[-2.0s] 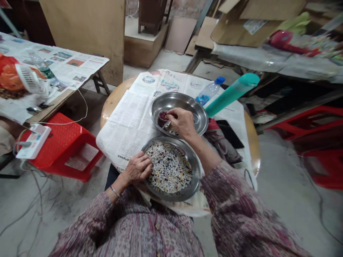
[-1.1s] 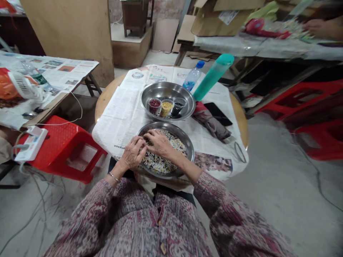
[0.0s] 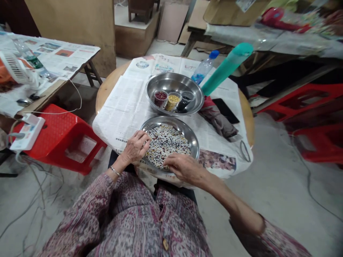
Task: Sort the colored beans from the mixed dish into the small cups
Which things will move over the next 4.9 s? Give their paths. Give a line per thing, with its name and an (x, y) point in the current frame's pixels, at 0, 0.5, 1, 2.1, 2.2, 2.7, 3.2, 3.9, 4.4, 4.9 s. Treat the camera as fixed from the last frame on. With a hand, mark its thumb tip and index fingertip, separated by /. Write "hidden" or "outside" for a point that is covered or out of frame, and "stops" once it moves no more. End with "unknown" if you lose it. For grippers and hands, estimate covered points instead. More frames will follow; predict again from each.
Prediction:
left hand: (149, 141)/(151, 144) (149, 141)/(151, 143) (149, 141)/(152, 136) (149, 140)/(151, 139) (149, 140)/(151, 139) (155, 158)/(158, 140) (168, 141)/(173, 138) (169, 146)/(173, 148) (164, 152)/(166, 155) (170, 150)/(176, 144)
right hand: (168, 165)/(162, 168) (159, 139)/(160, 130) (147, 150)/(143, 151) (150, 136)/(148, 131) (150, 139)/(148, 134) (170, 159)/(171, 150) (176, 151)/(171, 143) (183, 153)/(174, 147) stops

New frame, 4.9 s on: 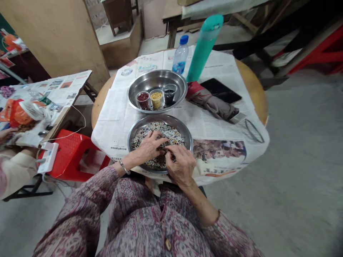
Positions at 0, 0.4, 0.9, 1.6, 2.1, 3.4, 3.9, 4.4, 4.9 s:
left hand: (163, 150)/(167, 142) (148, 147)/(150, 149) (159, 149)/(163, 140) (168, 159)/(177, 149) (159, 135)/(158, 131) (162, 151)/(163, 136) (149, 150)/(151, 151) (161, 144)/(161, 132) (166, 152)/(168, 154)
right hand: (170, 152)/(164, 148) (172, 152)/(167, 151) (173, 154)/(166, 153) (177, 152)/(174, 144) (176, 152)/(174, 143) (175, 151)/(172, 145) stops

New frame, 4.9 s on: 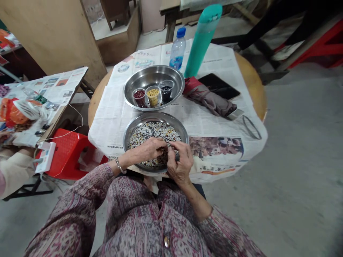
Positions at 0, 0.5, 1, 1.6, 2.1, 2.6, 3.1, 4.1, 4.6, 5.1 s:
left hand: (163, 150)/(164, 152) (162, 134)/(164, 133) (155, 155)/(160, 145) (149, 157)/(147, 138) (164, 149)/(168, 139) (149, 135)/(154, 137) (158, 142)/(163, 143) (137, 148)/(138, 154) stops
right hand: (172, 150)/(168, 145) (173, 149)/(170, 143) (171, 150)/(169, 143) (171, 149)/(169, 143) (174, 150)/(170, 143) (172, 150)/(168, 143) (171, 150)/(168, 144) (143, 146)/(139, 145) (159, 138)/(159, 137) (143, 152)/(138, 151)

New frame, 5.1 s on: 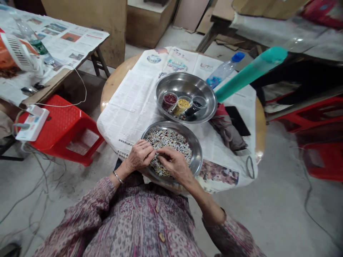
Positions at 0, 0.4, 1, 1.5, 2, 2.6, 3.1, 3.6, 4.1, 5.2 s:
right hand: (159, 157)/(154, 154) (162, 153)/(158, 150) (164, 148)/(159, 147) (160, 160)/(153, 159) (167, 153)/(157, 149) (203, 99)/(198, 99) (197, 101)/(193, 102) (178, 145)/(176, 148) (170, 139)/(167, 137) (171, 172)/(168, 174)

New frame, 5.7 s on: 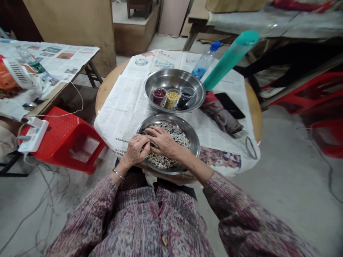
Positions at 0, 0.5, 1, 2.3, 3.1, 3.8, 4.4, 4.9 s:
left hand: (149, 143)/(149, 147) (149, 143)/(149, 148) (149, 142)/(150, 146) (150, 143)/(150, 146) (151, 142)/(148, 146) (153, 135)/(157, 128) (157, 154)/(162, 156) (158, 143)/(159, 144)
right hand: (148, 146)/(142, 138) (173, 137)/(175, 134) (151, 160)/(146, 161) (158, 146)/(152, 139) (154, 138)/(153, 131) (176, 142)/(173, 138) (171, 157)/(164, 156) (179, 146)/(174, 145)

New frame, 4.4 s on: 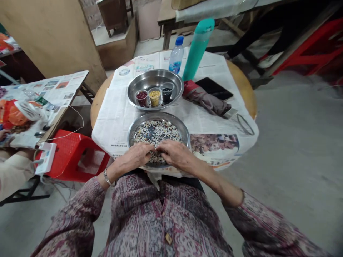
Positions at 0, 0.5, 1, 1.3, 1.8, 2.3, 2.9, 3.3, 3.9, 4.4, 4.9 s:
left hand: (149, 153)/(155, 154) (150, 142)/(151, 142) (154, 138)/(156, 135) (145, 154)/(148, 152) (147, 138)/(151, 136) (154, 137)/(159, 137) (160, 147)/(165, 148) (168, 140)/(170, 140) (156, 147)/(159, 143) (161, 140)/(166, 138) (161, 156)/(166, 156)
right hand: (163, 153)/(157, 153) (169, 140)/(165, 141) (161, 138)/(158, 139) (165, 148)/(158, 147) (166, 142)/(162, 142) (168, 146)/(165, 146) (168, 147)/(165, 147) (170, 147)/(167, 146) (170, 147)/(166, 145) (171, 147)/(167, 146) (166, 142)/(161, 141)

